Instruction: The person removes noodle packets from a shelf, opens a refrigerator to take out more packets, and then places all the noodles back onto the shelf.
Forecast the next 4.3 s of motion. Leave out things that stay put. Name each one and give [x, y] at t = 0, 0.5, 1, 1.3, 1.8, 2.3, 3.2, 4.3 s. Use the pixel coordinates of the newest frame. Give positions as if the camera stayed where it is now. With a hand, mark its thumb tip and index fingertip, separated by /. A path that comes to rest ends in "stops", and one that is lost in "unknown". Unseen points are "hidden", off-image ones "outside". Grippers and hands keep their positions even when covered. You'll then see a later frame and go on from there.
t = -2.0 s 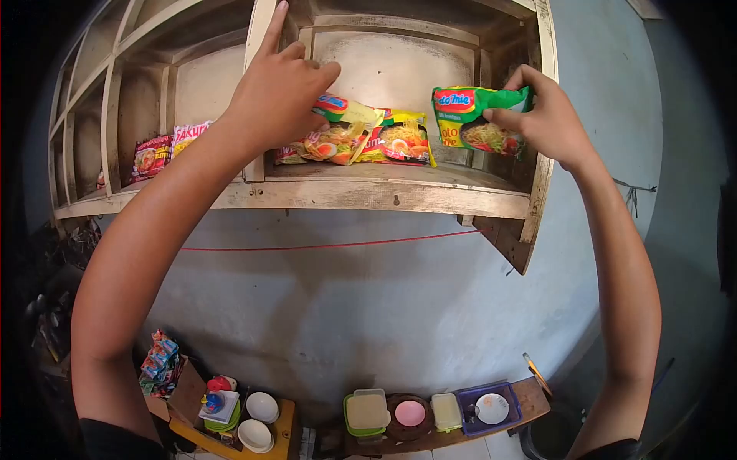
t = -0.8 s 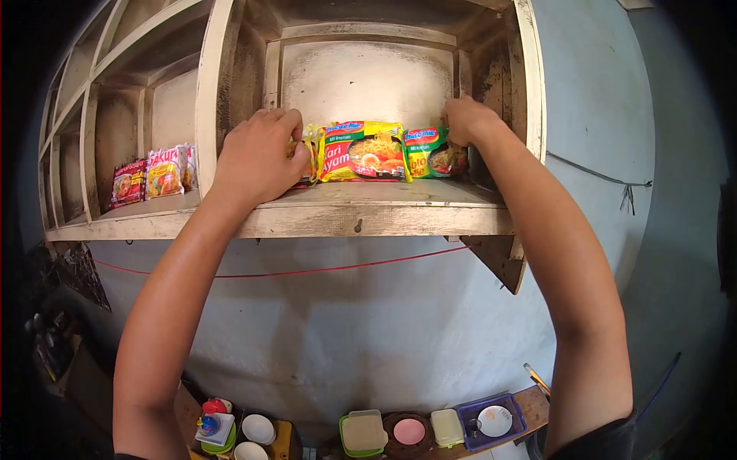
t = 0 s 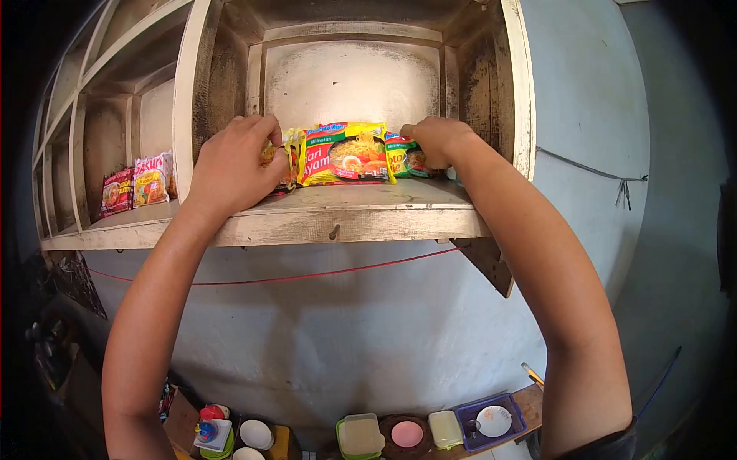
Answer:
pale yellow Indomie noodle packet: [281, 159] [277, 162] [236, 175] [236, 175] [236, 175] hidden hidden hidden
left hand: [274, 151]/[269, 141] [273, 149]/[268, 134] [200, 388]/[190, 379] outside outside unknown
right hand: [432, 159]/[411, 138] [425, 160]/[406, 115] [436, 321]/[433, 302] [363, 428]/[358, 422] outside outside unknown

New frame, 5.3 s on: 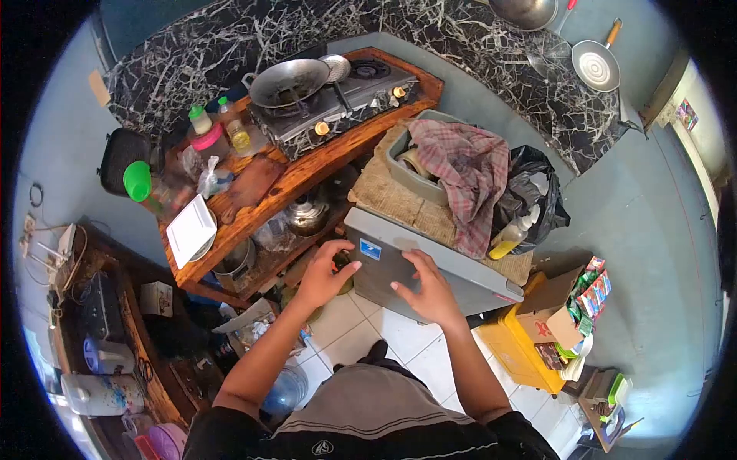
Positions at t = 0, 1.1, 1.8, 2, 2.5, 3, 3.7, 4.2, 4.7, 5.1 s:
grey refrigerator door: [424, 276] [430, 278] [435, 317] [439, 335] [454, 353] [478, 362] [491, 364] stops
green Soto Mie noodle packet: hidden hidden hidden hidden hidden hidden [444, 208] [447, 202] [430, 264] [436, 301]
left hand: [355, 264]/[348, 248] [371, 245]/[367, 215] [330, 336]/[336, 321] [337, 332]/[342, 324] [377, 382]/[378, 376] [379, 383]/[378, 378] [425, 231]/[422, 217] [441, 198]/[436, 186] [414, 258]/[410, 250] [419, 289]/[427, 268]
right hand: [395, 285]/[406, 254] [378, 241]/[405, 229] [383, 316]/[392, 327] [398, 338]/[402, 354] [435, 388]/[436, 400] [480, 406]/[480, 413] [475, 414]/[478, 412] [408, 356]/[413, 356] [412, 327]/[419, 320] [441, 306]/[442, 302]

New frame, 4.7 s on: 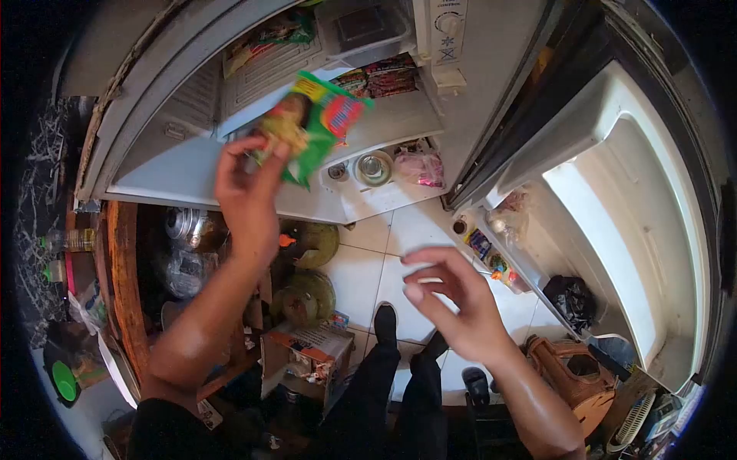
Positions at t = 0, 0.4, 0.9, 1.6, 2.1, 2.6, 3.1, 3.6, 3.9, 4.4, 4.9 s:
grey refrigerator door: [610, 230] [610, 230] [610, 230] [610, 230] [610, 230] [610, 230] [561, 232] [541, 248] [506, 242] [460, 177] [331, 166]
green Soto Mie noodle packet: [309, 124] [412, 189] [420, 220] [438, 223] [467, 262] hidden hidden hidden hidden hidden hidden
pale yellow Indomie noodle packet: [248, 53] [248, 53] [248, 53] [268, 77] [265, 128] outside hidden hidden hidden hidden hidden
left hand: [279, 148]/[264, 142] [341, 202]/[308, 137] [262, 59]/[253, 40] [273, 60]/[266, 73] [273, 133]/[259, 115] outside/[264, 407] unknown
right hand: [403, 300]/[411, 266] [436, 192]/[434, 177] [434, 226]/[436, 185] [450, 223]/[449, 184] [482, 253]/[472, 220] unknown

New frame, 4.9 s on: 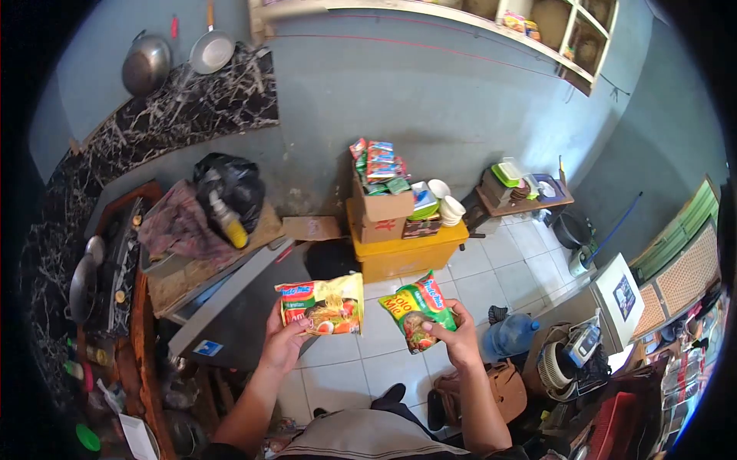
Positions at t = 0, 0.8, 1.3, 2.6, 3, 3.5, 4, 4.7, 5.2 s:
green Soto Mie noodle packet: [419, 312] [485, 239] [518, 201] [572, 118] [590, 87] [600, 68] [585, 61] [576, 57] [570, 56]
pale yellow Indomie noodle packet: [321, 306] [422, 224] [469, 169] [540, 88] [561, 70] [581, 58] [571, 55] [560, 33] [546, 28]
left hand: [305, 319]/[299, 295] [414, 231]/[408, 214] [464, 169]/[455, 153] [539, 91]/[533, 77] [555, 72]/[557, 61] [574, 50]/[579, 47] [564, 50]/[567, 47] [554, 26]/[561, 23] [540, 18]/[541, 16]
right hand: [423, 325]/[435, 300] [502, 228]/[497, 226] [532, 188]/[531, 192] [579, 113]/[581, 112] [595, 87]/[601, 80] [602, 67]/[606, 63] [587, 59]/[591, 55] [578, 58]/[581, 50] [577, 56]/[575, 50]

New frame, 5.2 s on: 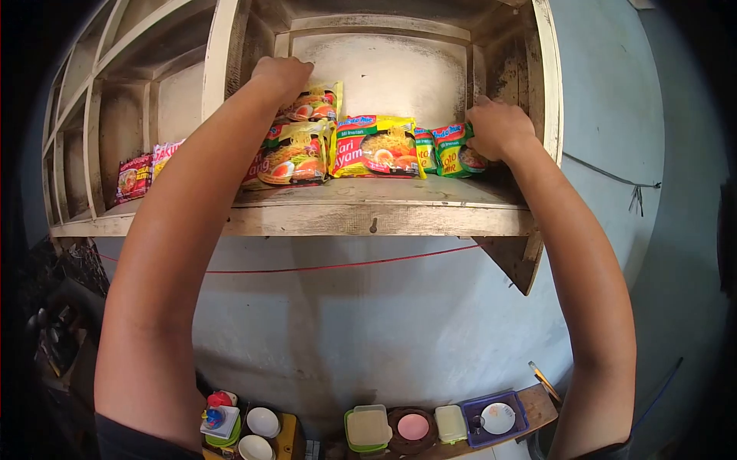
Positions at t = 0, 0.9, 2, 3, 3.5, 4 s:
green Soto Mie noodle packet: [458, 151] [445, 153] [430, 154] hidden hidden hidden
left hand: [285, 89]/[297, 79] [291, 108]/[299, 82] [205, 436]/[204, 429] unknown
right hand: [482, 137]/[477, 122] [468, 168]/[451, 134] [425, 394]/[420, 391] outside [109, 447]/[113, 445] unknown

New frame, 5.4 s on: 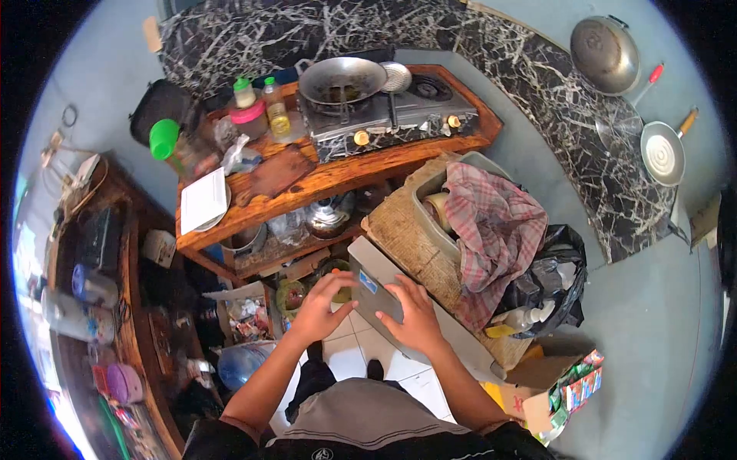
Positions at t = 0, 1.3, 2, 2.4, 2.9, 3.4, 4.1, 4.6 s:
grey refrigerator door: [420, 322] [420, 322] [420, 322] [423, 322] [413, 352] [413, 393] [434, 414] [450, 424]
left hand: [356, 304]/[354, 286] [370, 270]/[374, 247] [375, 261]/[375, 244] [370, 266]/[371, 248] [317, 332]/[322, 322] [256, 315]/[251, 307] [283, 334]/[282, 330] [318, 374]/[311, 366]
right hand: [381, 313]/[390, 285] [375, 296]/[392, 269] [372, 296]/[392, 271] [374, 281]/[392, 273] [349, 333]/[356, 337] [363, 401]/[358, 416] [416, 451]/[405, 459] outside

